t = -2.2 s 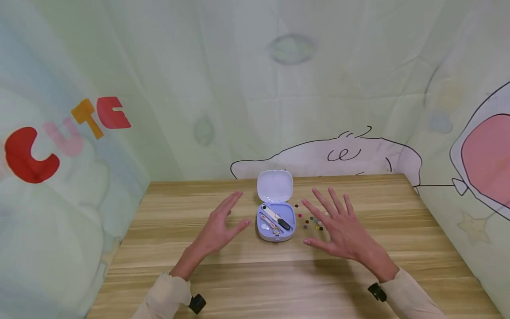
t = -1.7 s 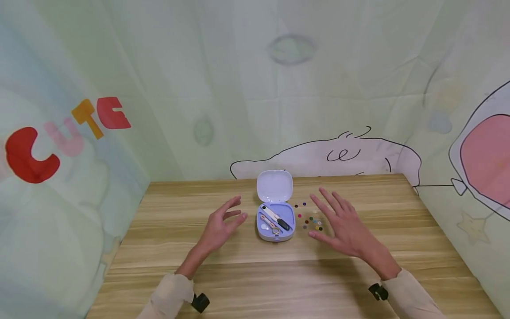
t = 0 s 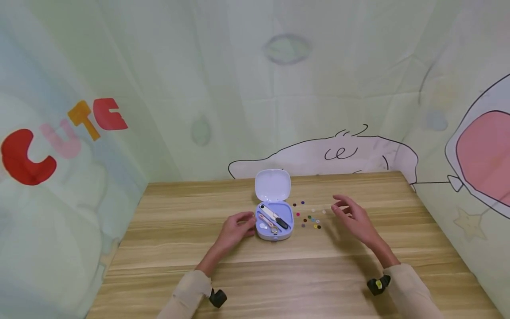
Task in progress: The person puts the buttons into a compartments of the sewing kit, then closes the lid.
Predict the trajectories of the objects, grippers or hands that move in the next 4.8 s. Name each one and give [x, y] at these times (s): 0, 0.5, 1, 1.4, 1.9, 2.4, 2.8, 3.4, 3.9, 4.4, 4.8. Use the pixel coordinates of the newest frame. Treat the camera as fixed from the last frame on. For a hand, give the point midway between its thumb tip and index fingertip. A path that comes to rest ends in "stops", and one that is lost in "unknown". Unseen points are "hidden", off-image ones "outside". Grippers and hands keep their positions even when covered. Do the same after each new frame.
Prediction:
cream button: [324, 212] [324, 212] [324, 212] [324, 211] [323, 211] [319, 210] [316, 202] [304, 193] [290, 198] [283, 204] [279, 210]
right hand: [322, 201] [320, 209] [316, 210] [313, 211] [313, 211] [310, 210] [307, 200] [296, 192] [281, 197] [274, 203] [275, 201]

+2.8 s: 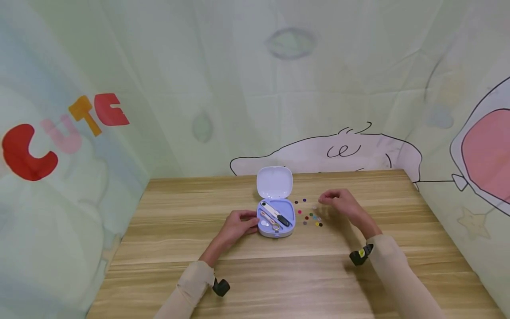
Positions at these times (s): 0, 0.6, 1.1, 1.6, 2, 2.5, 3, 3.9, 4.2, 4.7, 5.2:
cream button: [318, 200] [306, 191] [291, 196] [285, 202] [280, 208] stops
right hand: [309, 198] [298, 190] [283, 195] [275, 201] [277, 198] [285, 194] [297, 195] [305, 204] [304, 206] stops

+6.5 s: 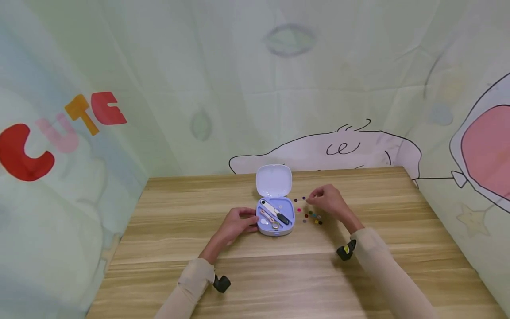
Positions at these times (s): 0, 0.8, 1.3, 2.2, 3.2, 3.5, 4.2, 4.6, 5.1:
translucent pale button: [307, 201] [292, 198] [285, 202] [283, 206] stops
right hand: [297, 200] [283, 197] [277, 201] [276, 198] [292, 198] [298, 202] [307, 213] stops

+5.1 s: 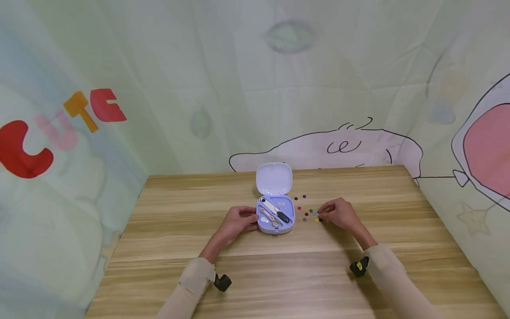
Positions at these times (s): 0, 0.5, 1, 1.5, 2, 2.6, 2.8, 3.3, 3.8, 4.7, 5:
white button: [319, 215] [319, 214] [312, 210] [301, 204] [293, 200] [287, 198] [286, 198] [279, 200] stops
right hand: [308, 214] [309, 214] [303, 210] [293, 202] [284, 198] [278, 197] [277, 197] [278, 195] [287, 195] [303, 204] [309, 212]

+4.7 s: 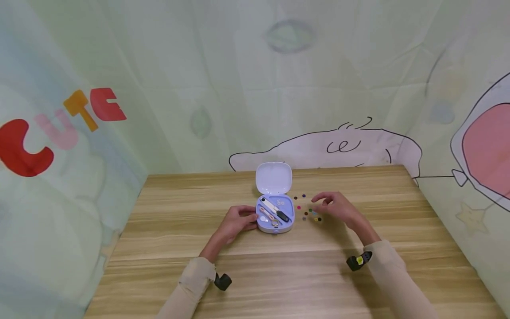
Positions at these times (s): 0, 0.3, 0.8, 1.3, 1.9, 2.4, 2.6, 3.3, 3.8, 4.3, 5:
black button: [320, 219] [320, 219] [320, 219] [319, 219] [319, 220] [317, 220] [314, 216] [297, 206] [286, 200] [283, 205] [283, 205]
right hand: [303, 204] [308, 212] [309, 218] [309, 220] [309, 222] [307, 219] [304, 215] [287, 203] [277, 198] [275, 196] [283, 193]

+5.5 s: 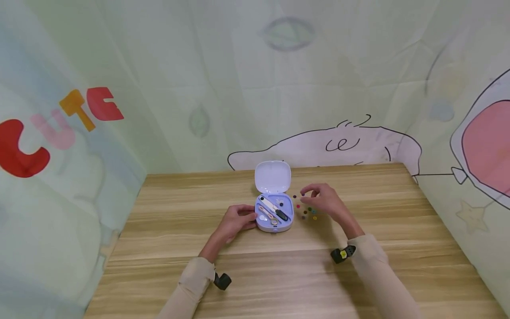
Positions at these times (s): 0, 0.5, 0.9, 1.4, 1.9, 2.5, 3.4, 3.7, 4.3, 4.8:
yellow button: [315, 218] [315, 218] [315, 218] [315, 218] [314, 218] [314, 220] [308, 210] [303, 205] [289, 199] [286, 199]
right hand: [292, 195] [299, 201] [303, 208] [304, 216] [304, 217] [305, 219] [299, 207] [294, 203] [279, 197] [277, 197]

